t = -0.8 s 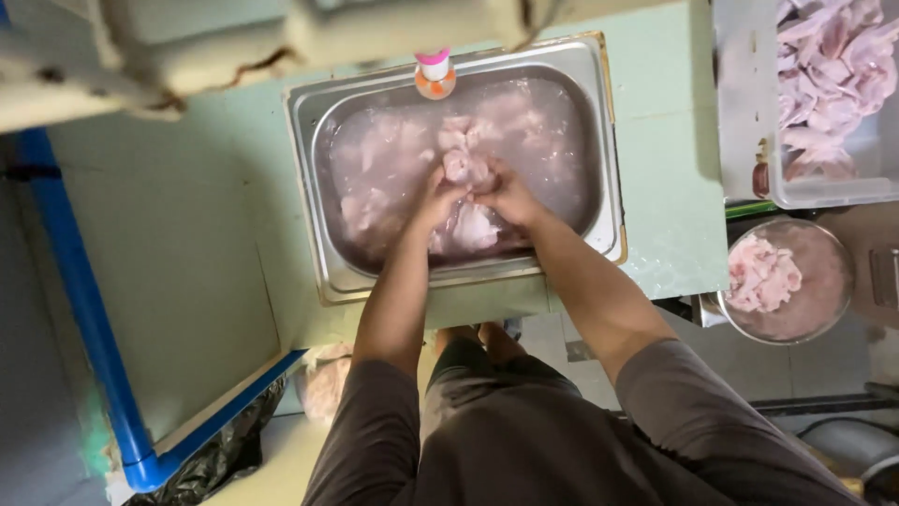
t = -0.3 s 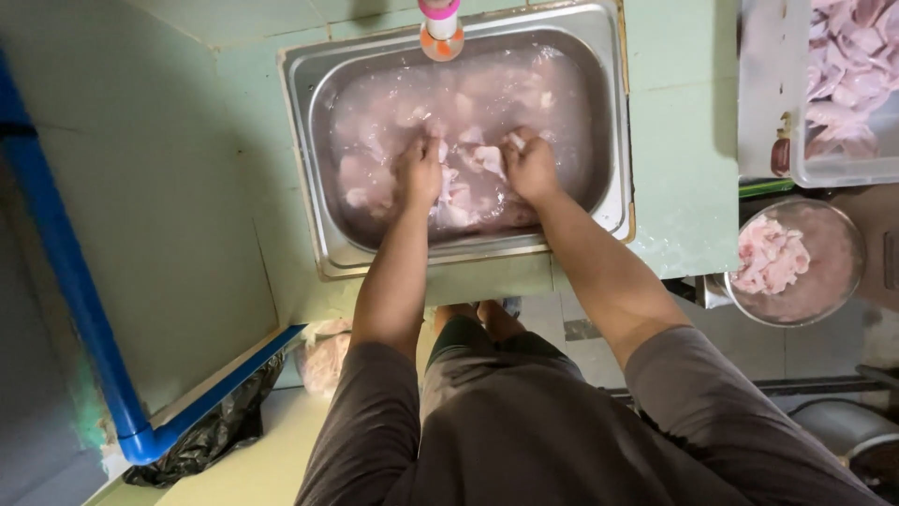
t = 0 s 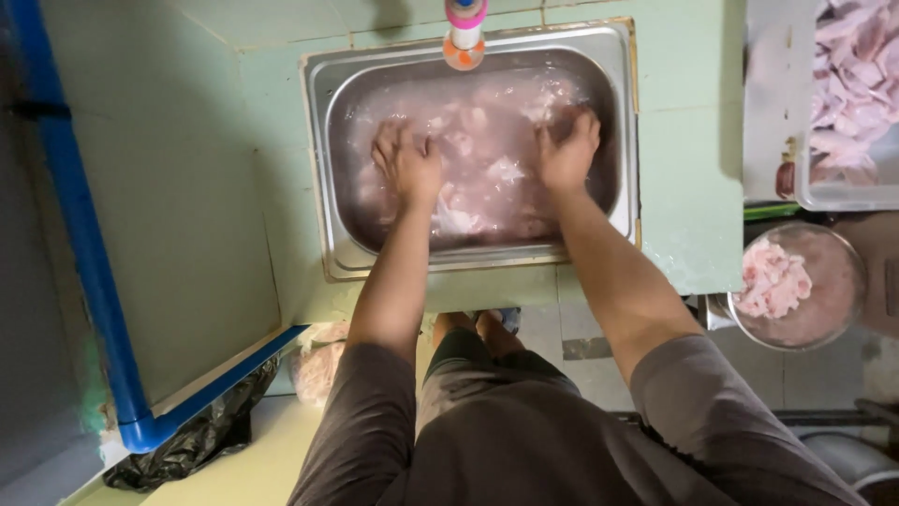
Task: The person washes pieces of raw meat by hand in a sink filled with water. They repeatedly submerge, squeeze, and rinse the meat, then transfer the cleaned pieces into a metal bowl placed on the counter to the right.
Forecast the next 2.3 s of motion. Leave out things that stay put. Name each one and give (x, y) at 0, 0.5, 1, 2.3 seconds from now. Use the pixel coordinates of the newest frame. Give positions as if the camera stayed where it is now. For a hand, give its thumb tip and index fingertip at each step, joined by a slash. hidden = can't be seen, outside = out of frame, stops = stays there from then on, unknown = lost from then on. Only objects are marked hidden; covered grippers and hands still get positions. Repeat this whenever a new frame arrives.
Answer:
raw chicken pieces: (475, 157) (476, 162) (471, 179) (480, 180)
left hand: (433, 140)/(419, 128) (469, 122)/(471, 132) (431, 142)/(442, 154) (438, 195)/(428, 166)
right hand: (542, 128)/(566, 115) (476, 129)/(477, 127) (505, 150)/(508, 145) (520, 212)/(530, 183)

